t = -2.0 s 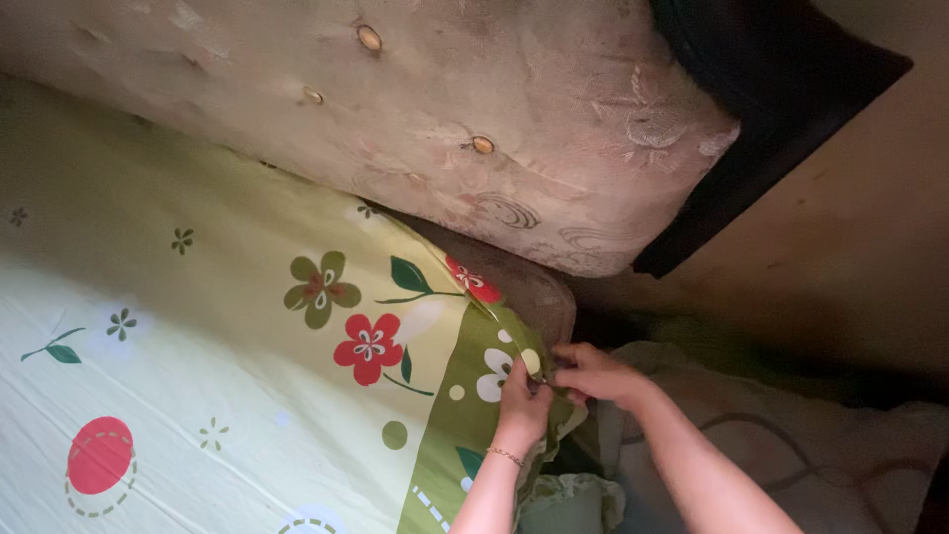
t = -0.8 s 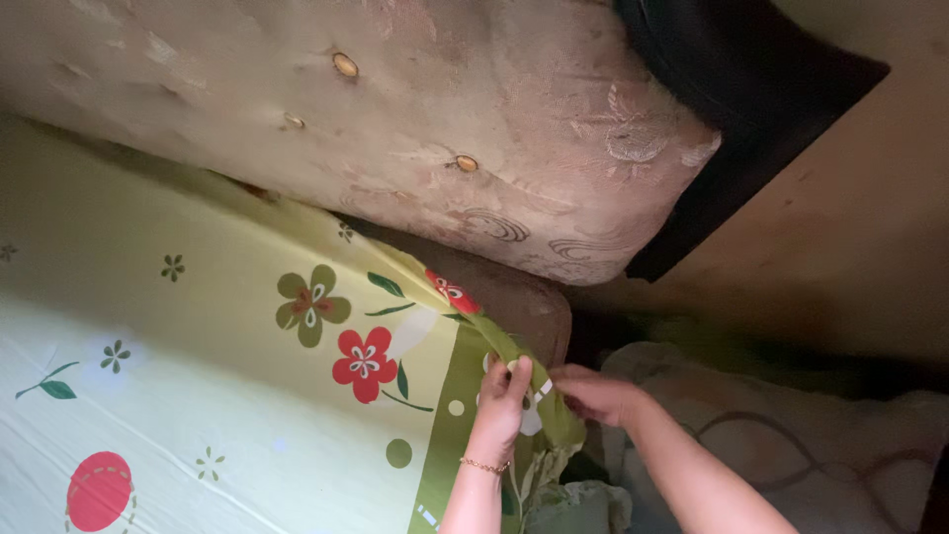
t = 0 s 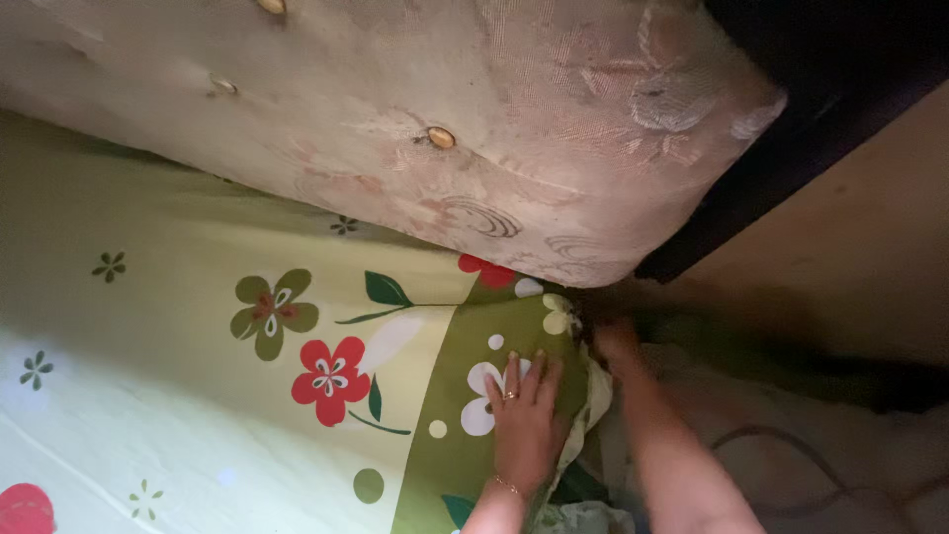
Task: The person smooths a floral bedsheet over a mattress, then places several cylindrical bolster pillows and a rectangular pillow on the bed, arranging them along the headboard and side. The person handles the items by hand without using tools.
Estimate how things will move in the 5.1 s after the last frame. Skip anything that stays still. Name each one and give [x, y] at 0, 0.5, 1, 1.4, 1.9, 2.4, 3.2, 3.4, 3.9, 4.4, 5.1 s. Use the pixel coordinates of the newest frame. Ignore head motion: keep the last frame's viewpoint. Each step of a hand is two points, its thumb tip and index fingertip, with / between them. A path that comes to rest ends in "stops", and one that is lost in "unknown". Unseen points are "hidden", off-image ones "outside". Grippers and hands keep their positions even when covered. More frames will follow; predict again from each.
green floral bedsheet: [259, 356] [261, 368] [242, 368] [231, 368] [139, 401] outside stops
left hand: [564, 419]/[554, 363] [556, 401]/[557, 387] [553, 439]/[540, 388] [549, 464]/[540, 416] [474, 533]/[469, 500] outside outside outside outside outside outside
right hand: [598, 301]/[602, 300] [570, 293]/[573, 283] [588, 311]/[578, 307] [595, 312]/[594, 312] [551, 421]/[569, 408] outside outside outside outside outside outside

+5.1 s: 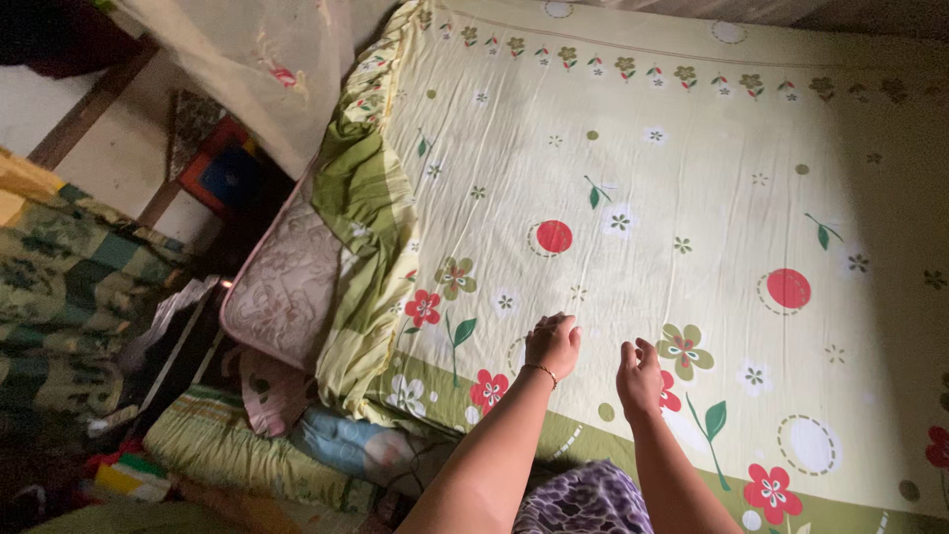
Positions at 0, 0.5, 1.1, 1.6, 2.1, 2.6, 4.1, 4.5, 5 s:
green floral bedsheet: [652, 260] [652, 260] [652, 260] [652, 260] [652, 260] [652, 260] [652, 260] [486, 211] [468, 191]
left hand: [577, 331]/[571, 322] [544, 330]/[538, 323] [494, 321]/[490, 316] [442, 313]/[441, 306] [349, 296]/[353, 284] [289, 278]/[297, 264] [323, 266]/[335, 262] [334, 265]/[347, 266] [322, 255]/[322, 254]
right hand: [629, 346]/[641, 342] [595, 324]/[604, 320] [549, 313]/[557, 307] [478, 309]/[490, 301] [409, 300]/[428, 292] [380, 282]/[402, 278] [362, 315]/[394, 309] [346, 323]/[373, 313] [311, 329]/[329, 325]

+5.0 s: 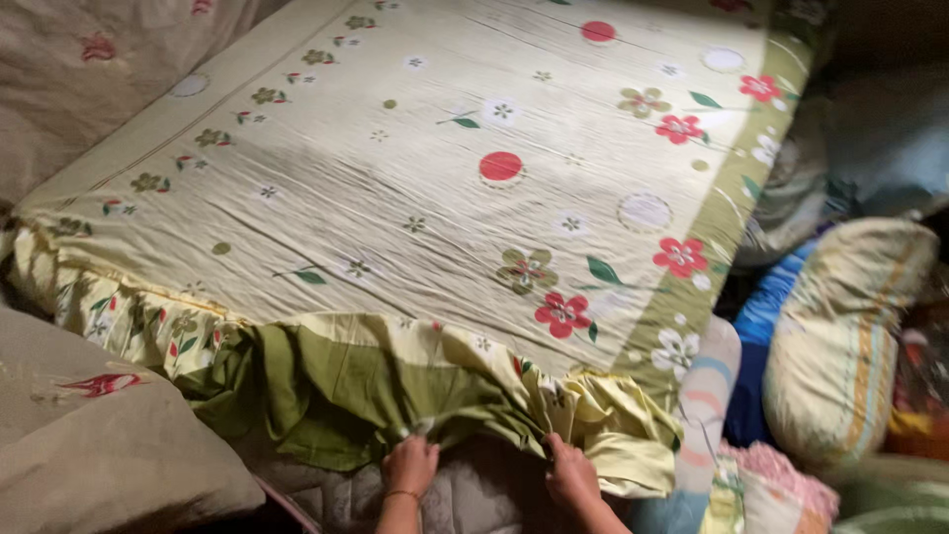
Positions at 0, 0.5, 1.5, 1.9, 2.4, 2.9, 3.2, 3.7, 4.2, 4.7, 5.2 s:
green floral bedsheet: [445, 208] [426, 231] [445, 211] [444, 237] [450, 238] [429, 249] [427, 255] [427, 266] [435, 272] [433, 290] [410, 272]
left hand: [433, 451]/[425, 458] [420, 497]/[411, 469] outside outside [485, 496]/[490, 489] [474, 503]/[476, 486] [433, 417]/[434, 402] [329, 358]/[332, 342] [351, 316]/[344, 311] [359, 299]/[357, 288] [283, 357]/[290, 332]
right hand: [551, 470]/[547, 441] outside outside outside outside outside [454, 522]/[468, 501] [398, 477]/[410, 458] [358, 442]/[393, 394] [363, 455]/[395, 411] [389, 442]/[418, 398]

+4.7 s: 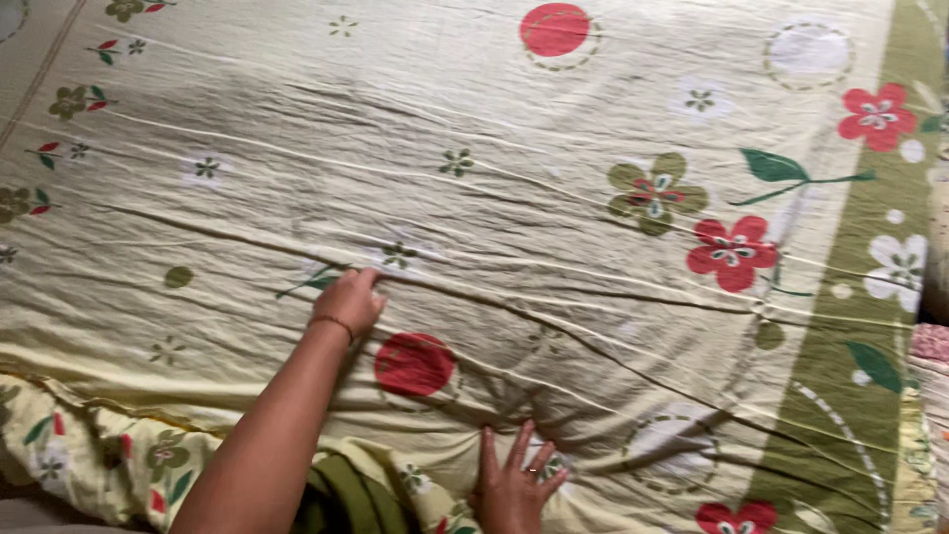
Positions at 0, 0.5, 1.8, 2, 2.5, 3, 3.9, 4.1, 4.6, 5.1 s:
green floral bedsheet: [460, 245] [415, 231] [372, 254] [345, 275] [310, 284] [244, 275] [165, 254] [175, 247] [225, 254] [276, 255]
left hand: [384, 295]/[374, 279] [311, 414]/[304, 373] [203, 398]/[203, 384] [172, 419]/[180, 398] [165, 449]/[160, 455] [40, 371]/[37, 363] outside outside outside outside/[10, 418]
right hand: [470, 497]/[489, 426] [500, 472]/[516, 403] [287, 466]/[291, 428] [270, 475]/[271, 459] [242, 530]/[249, 511] [80, 460]/[77, 435] [0, 469]/outside [15, 467]/[12, 442] [15, 498]/[3, 483] [180, 464]/[181, 449]

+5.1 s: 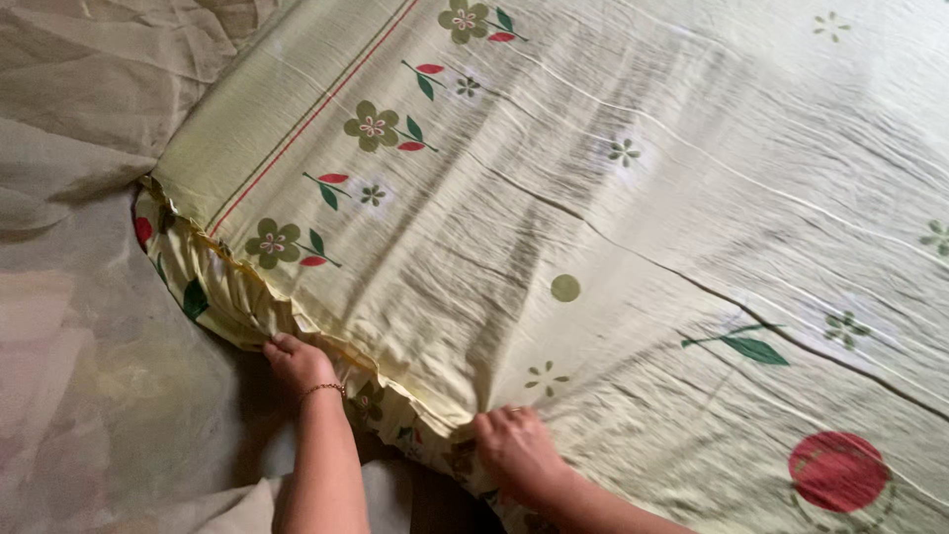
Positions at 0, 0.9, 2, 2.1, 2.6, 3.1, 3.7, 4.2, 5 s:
green floral bedsheet: [593, 237] [669, 286] outside outside outside outside outside outside outside
left hand: [280, 340]/[278, 340] [418, 416]/[433, 404] [572, 390]/[553, 380] [661, 412]/[646, 390] outside outside outside outside outside
right hand: [483, 449]/[483, 433] [584, 481]/[594, 460] outside outside outside outside outside outside outside

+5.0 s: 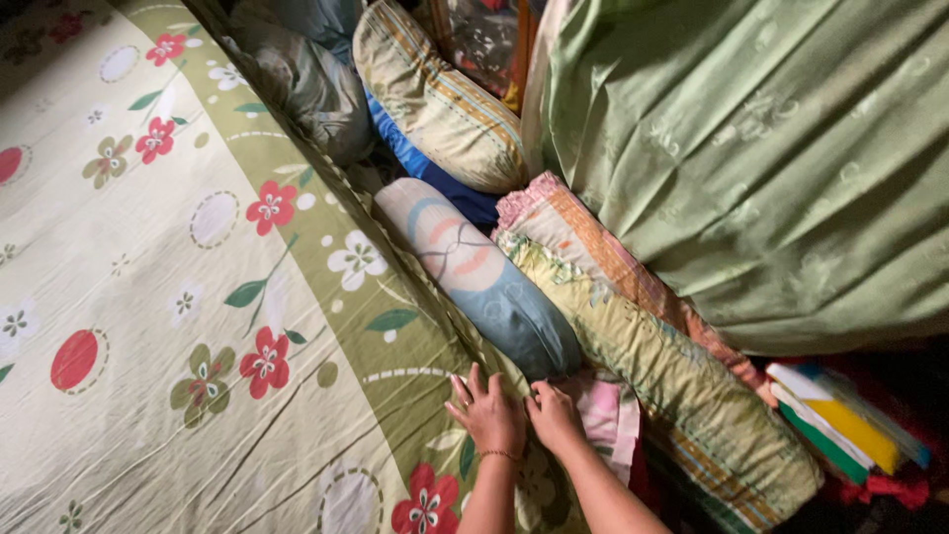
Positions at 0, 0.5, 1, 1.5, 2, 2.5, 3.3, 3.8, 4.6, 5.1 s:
blue and pink patterned bolster: [476, 274] [476, 274] [464, 253] [458, 252] [471, 267] [492, 293] [114, 483] [107, 509] [141, 529] [141, 529]
left hand: [511, 400]/[499, 375] [516, 344]/[504, 326] [505, 339]/[488, 330] [501, 332]/[484, 325] [473, 319]/[458, 317] [432, 353]/[481, 323] [175, 525]/[177, 508] [286, 500]/[237, 506] [456, 401]/[428, 389] [502, 355]/[489, 350]
right hand: [528, 396]/[535, 385] [518, 357]/[528, 339] [524, 331]/[548, 320] [527, 322]/[538, 314] [507, 254]/[506, 251] [564, 336]/[567, 324] outside/[292, 523] outside/[352, 498] [501, 367]/[503, 354] [547, 340]/[544, 331]

